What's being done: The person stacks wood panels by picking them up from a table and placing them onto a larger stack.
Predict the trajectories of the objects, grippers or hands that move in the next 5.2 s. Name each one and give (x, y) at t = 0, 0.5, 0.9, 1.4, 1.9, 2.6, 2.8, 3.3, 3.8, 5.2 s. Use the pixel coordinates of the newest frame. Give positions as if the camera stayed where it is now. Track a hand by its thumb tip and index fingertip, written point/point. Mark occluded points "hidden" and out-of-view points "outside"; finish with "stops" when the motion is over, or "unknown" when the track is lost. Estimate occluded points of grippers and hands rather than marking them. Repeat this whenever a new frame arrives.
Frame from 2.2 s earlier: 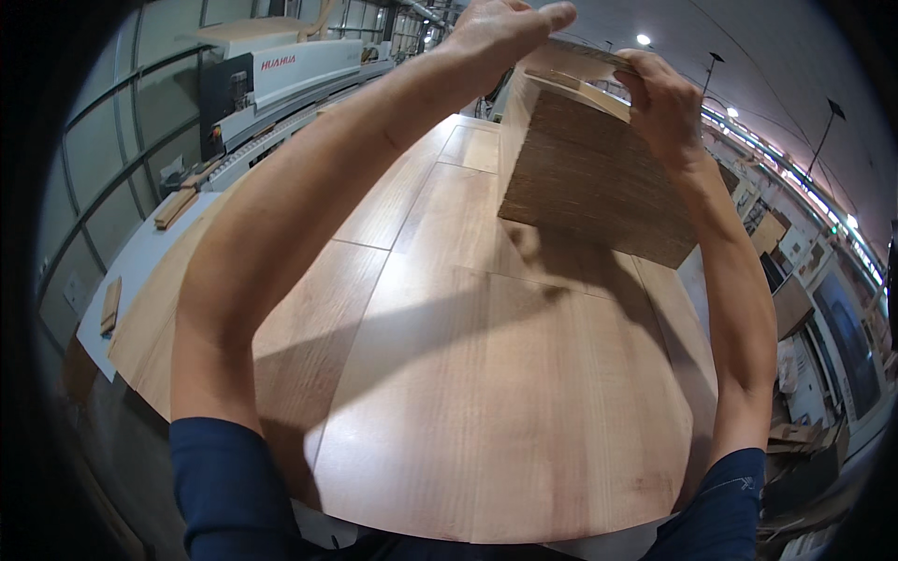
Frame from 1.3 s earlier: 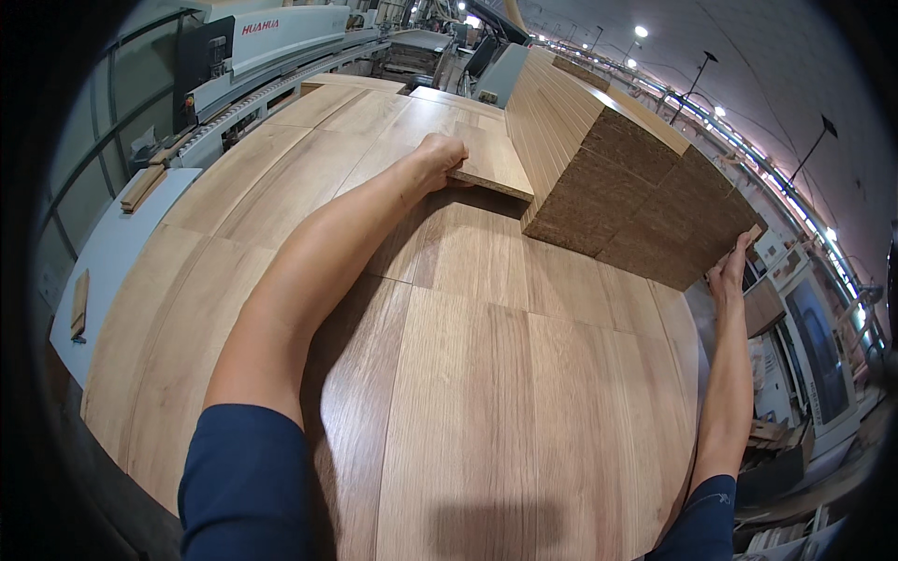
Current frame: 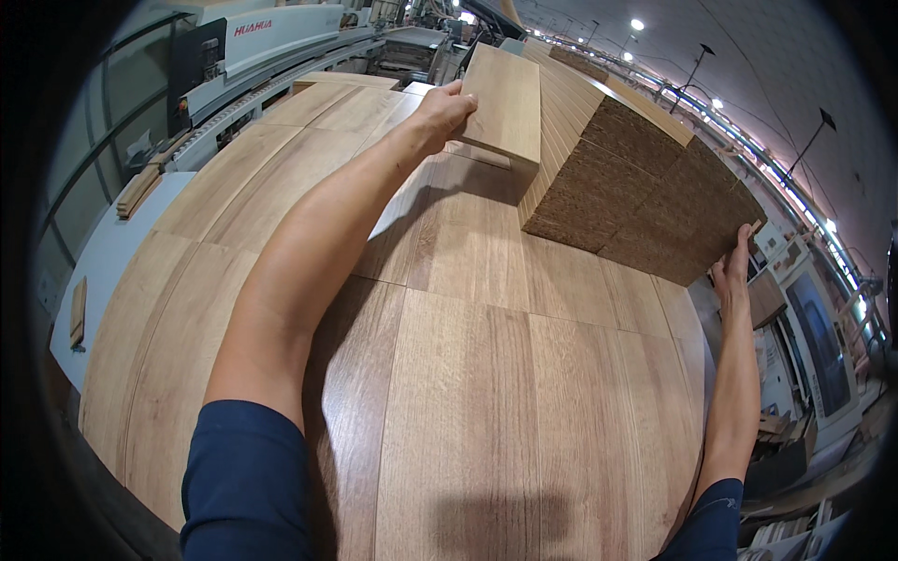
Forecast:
light oak wood panel: (502, 105) (510, 97) (512, 40) (579, 65) (538, 32) (643, 104) (637, 97) (648, 103) (648, 103) hidden
left hand: (481, 102)/(482, 95) (481, 93)/(488, 89) (482, 37)/(490, 42) (553, 29)/(553, 40) (505, 14)/(510, 28) (630, 109)/(612, 87) (628, 103)/(607, 85) (635, 195)/(609, 197) (614, 186)/(599, 196) (514, 213)/(502, 196)
right hand: (748, 226)/(730, 223) (747, 225)/(729, 221) (744, 225)/(727, 220) (741, 217)/(723, 216) (735, 215)/(717, 212) (737, 217)/(715, 213) (736, 217)/(716, 212) (737, 217)/(715, 217) (739, 218)/(718, 215) (721, 249)/(715, 249)

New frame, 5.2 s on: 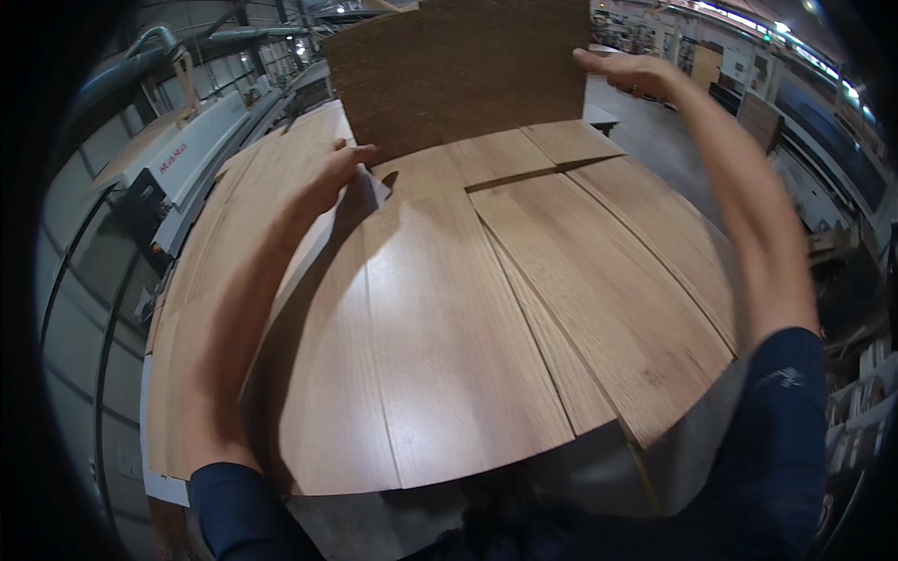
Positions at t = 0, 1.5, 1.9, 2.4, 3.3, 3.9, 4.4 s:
light oak wood panel: (156, 332) (156, 332) (156, 332) (156, 332) (158, 378) (160, 414) (170, 539)
left hand: (364, 160)/(358, 154) outside/(439, 530) (225, 558)/(214, 543) (196, 468)/(197, 463) (170, 394)/(159, 387) (162, 430)/(150, 400) (163, 513)/(144, 521)
right hand: (577, 61)/(597, 71) (768, 327)/(758, 309) (448, 480)/(443, 482) (272, 511)/(279, 506) (231, 446)/(242, 445) (161, 426)/(156, 396) outside

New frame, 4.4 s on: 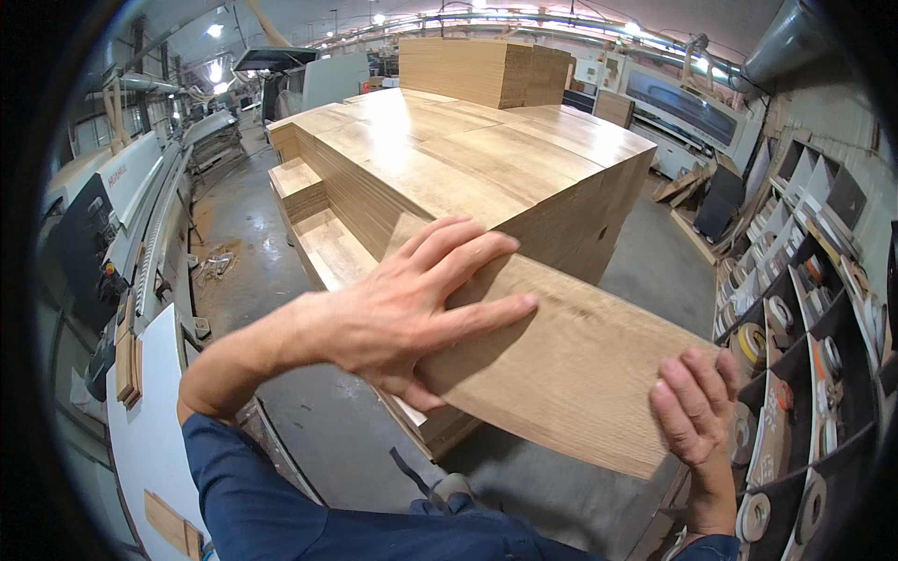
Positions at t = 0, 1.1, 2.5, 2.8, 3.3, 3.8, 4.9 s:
light oak wood panel: (547, 351) (506, 30) (487, 38) (487, 38) (483, 38) hidden hidden
left hand: (439, 408)/(533, 309) (497, 214)/(450, 192) (491, 213)/(427, 201) (495, 206)/(431, 197) (493, 210)/(437, 192) (368, 436)/(331, 424) (184, 434)/(185, 438)
right hand: (660, 399)/(657, 389) (550, 33)/(546, 30) (492, 45)/(488, 44) (493, 43)/(487, 42) (496, 38)/(496, 28) (404, 99)/(400, 86) (205, 351)/(208, 346)

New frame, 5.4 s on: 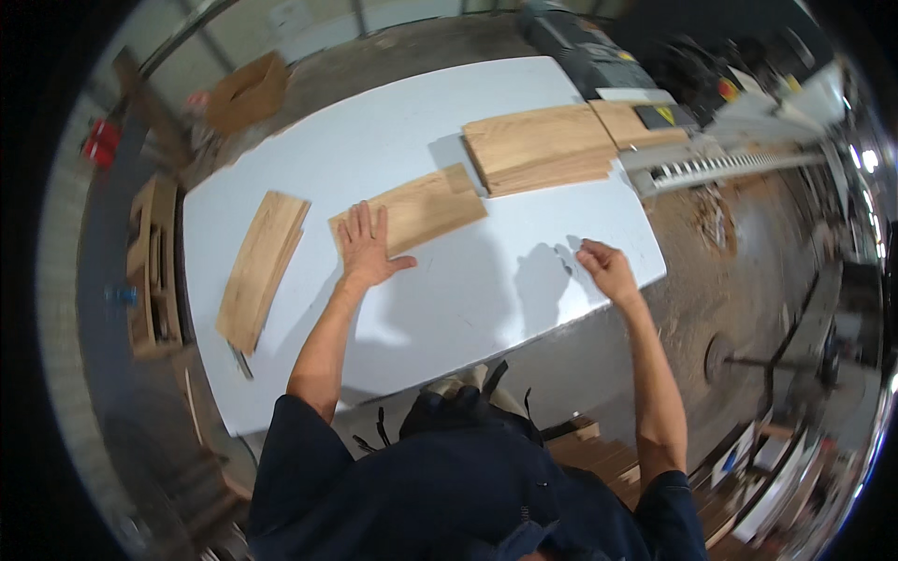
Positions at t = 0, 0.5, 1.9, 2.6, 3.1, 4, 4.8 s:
light oak wood panel: (410, 215) (479, 333) hidden hidden hidden hidden hidden
left hand: (414, 267)/(381, 211) (483, 364)/(461, 342) outside unknown
right hand: (575, 259)/(582, 245) (504, 259)/(494, 246) unknown

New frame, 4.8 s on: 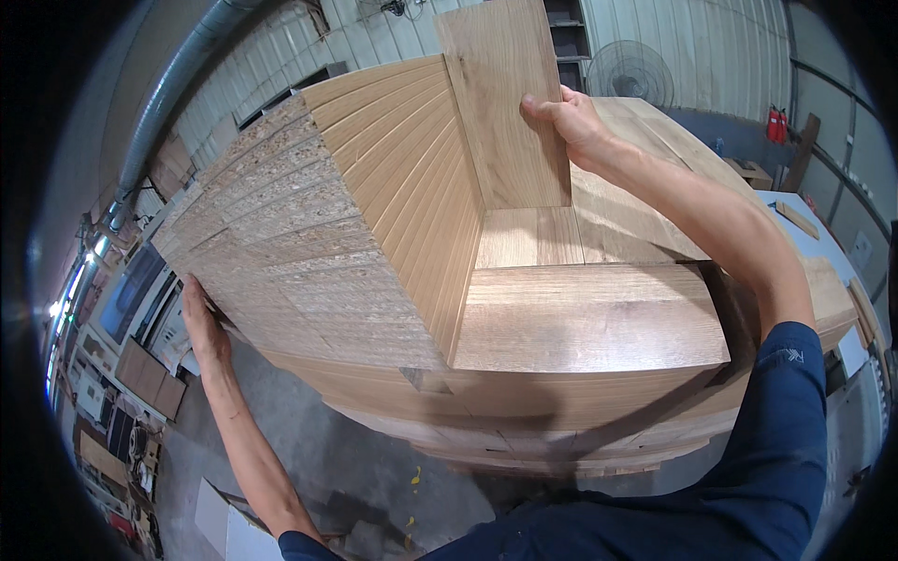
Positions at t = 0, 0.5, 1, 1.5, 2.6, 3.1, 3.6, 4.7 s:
light oak wood panel: (508, 109) (525, 79) (510, 101) (591, 81) (832, 432) (838, 345) (837, 335) hidden
light oak wood panel: hidden hidden hidden hidden (866, 305) (866, 305) (866, 305) (847, 331)
left hand: (187, 277)/(202, 264) (188, 279)/(199, 264) (183, 284)/(198, 268) (194, 345)/(172, 330) (818, 401)/(816, 401) (825, 312)/(823, 318) (832, 327)/(831, 308) (832, 335)/(845, 331)
right hand: (522, 101)/(524, 95) (535, 81)/(537, 78) (518, 92)/(521, 88) (600, 41)/(594, 38) (838, 467)/(837, 464) (844, 368)/(840, 370) (843, 341)/(853, 346) (842, 325)/(850, 332)

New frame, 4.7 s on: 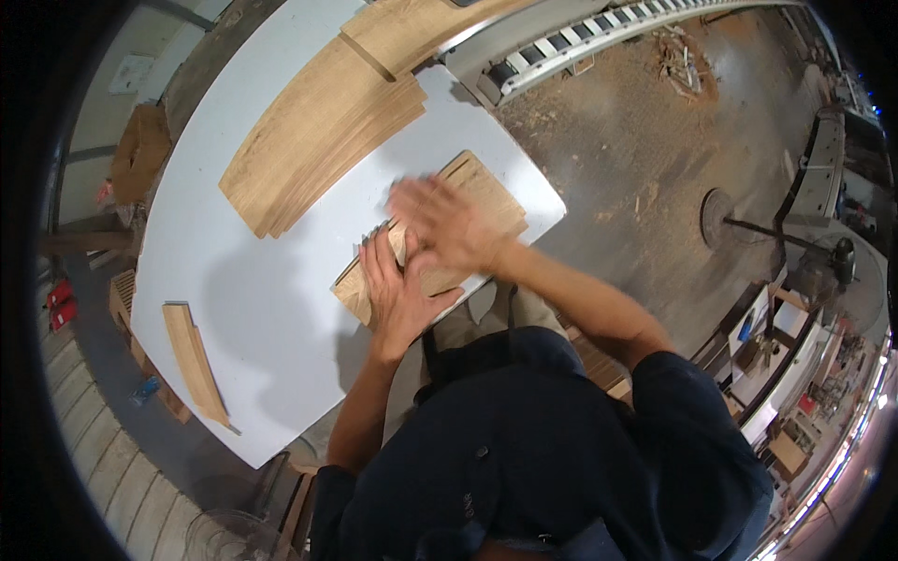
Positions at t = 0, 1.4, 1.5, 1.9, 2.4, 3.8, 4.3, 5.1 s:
light oak wood panel: (306, 129) (450, 252) (439, 263) (439, 263) hidden hidden hidden hidden
light oak wood panel: hidden (310, 143) (310, 143) (325, 159) (435, 258) (434, 264) hidden hidden
light oak wood panel: hidden hidden hidden hidden (311, 135) (326, 144) (394, 248) (424, 277)
left hand: (457, 288)/(420, 233) (453, 297)/(409, 235) (424, 265)/(366, 204) (356, 221)/(302, 161) (449, 309)/(413, 243) (374, 218)/(315, 154) (411, 295)/(367, 220) (365, 192)/(316, 127)
right hand: (413, 257)/(401, 194) (483, 156)/(486, 117) (519, 155)/(523, 123) (522, 220)/(523, 184) (447, 183)/(451, 130) (563, 170)/(571, 149) (429, 298)/(417, 236) (572, 184)/(578, 164)

